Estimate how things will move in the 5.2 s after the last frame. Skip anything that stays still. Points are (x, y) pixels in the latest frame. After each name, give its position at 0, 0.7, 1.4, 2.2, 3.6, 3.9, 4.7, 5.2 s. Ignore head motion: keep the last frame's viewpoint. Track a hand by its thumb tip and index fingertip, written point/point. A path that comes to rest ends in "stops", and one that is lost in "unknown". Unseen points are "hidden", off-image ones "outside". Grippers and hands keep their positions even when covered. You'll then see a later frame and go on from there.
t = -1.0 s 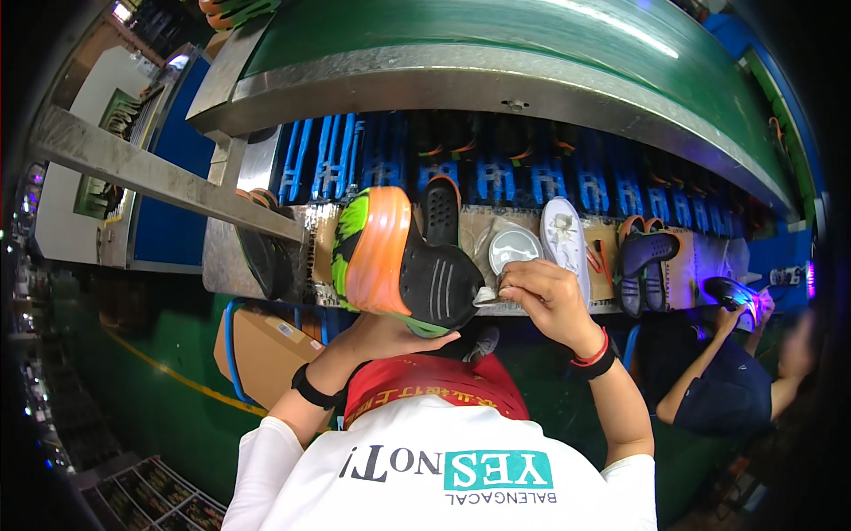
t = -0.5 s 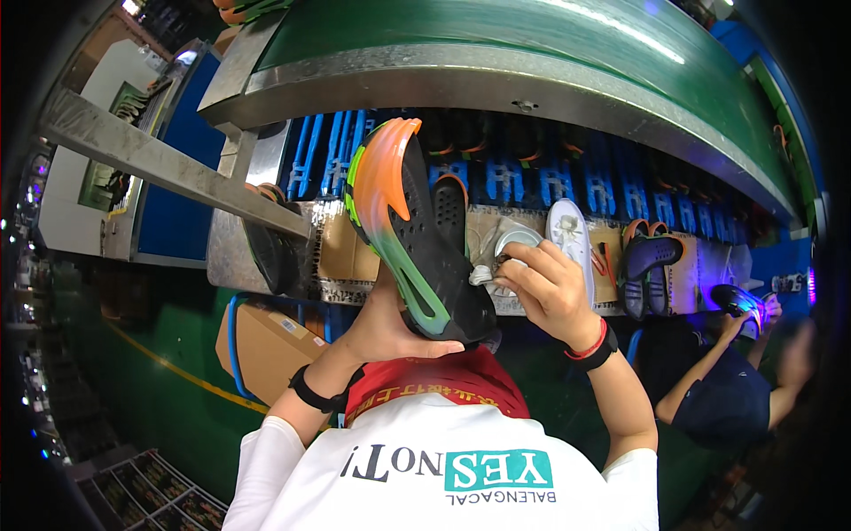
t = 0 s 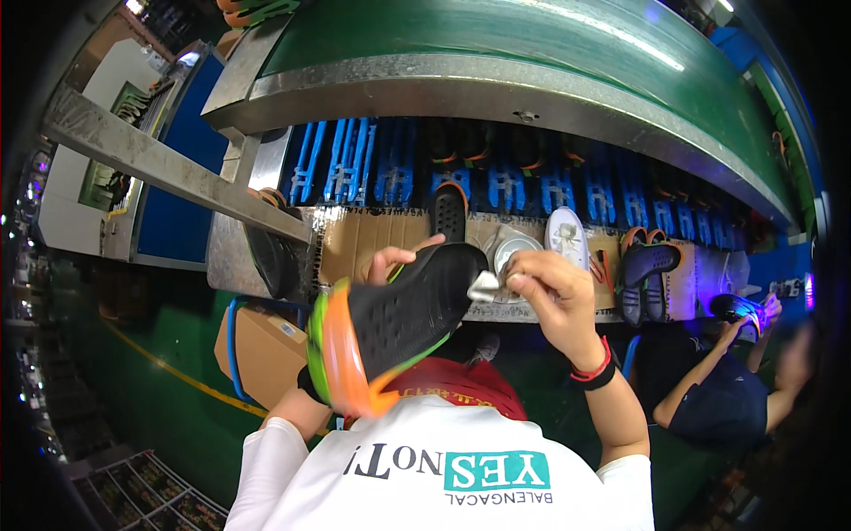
black clog with orange and green trim: (396, 323) (419, 338) (481, 252) (652, 260) (660, 268) stops
black clog with orange and green trim: (448, 215) (448, 215) (448, 215) (448, 215) (436, 255) (432, 259) (418, 324) (422, 324)
small white wiping cloth: (484, 285) (470, 302) (531, 302) (655, 365) (514, 273) (514, 279) (487, 286) (485, 292)
left hand: (400, 281)/(419, 254) (395, 283)/(426, 272) (494, 325)/(502, 261) (636, 273)/(639, 266) (406, 280)/(415, 276) (402, 273)/(436, 277) (466, 320)/(425, 238) (459, 283)/(419, 240)
right hand: (514, 282)/(517, 274) (495, 300)/(495, 289) (558, 300)/(554, 292) (671, 370)/(665, 364) (519, 279)/(521, 278) (520, 281)/(522, 280) (505, 287)/(507, 280) (505, 293)/(506, 286)

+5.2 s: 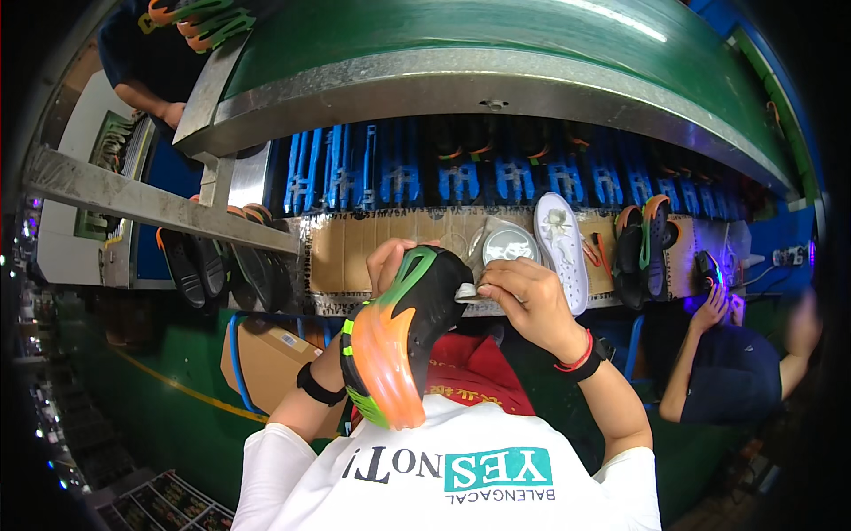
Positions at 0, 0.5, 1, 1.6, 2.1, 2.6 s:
black clog with orange and green trim: (403, 332) (397, 340) (399, 349) (418, 231) (431, 234) (587, 211)
small white wiping cloth: (468, 292) (479, 270) (459, 315) (471, 270) (471, 269) (615, 274)
left hand: (440, 285)/(390, 248) (470, 309)/(413, 241) (426, 289)/(389, 261) (449, 329)/(393, 222) (455, 334)/(404, 224) (555, 310)/(546, 220)
right hand: (488, 291)/(489, 284) (501, 272)/(503, 264) (483, 309)/(483, 299) (500, 268)/(504, 259) (496, 270)/(498, 261) (626, 275)/(629, 268)

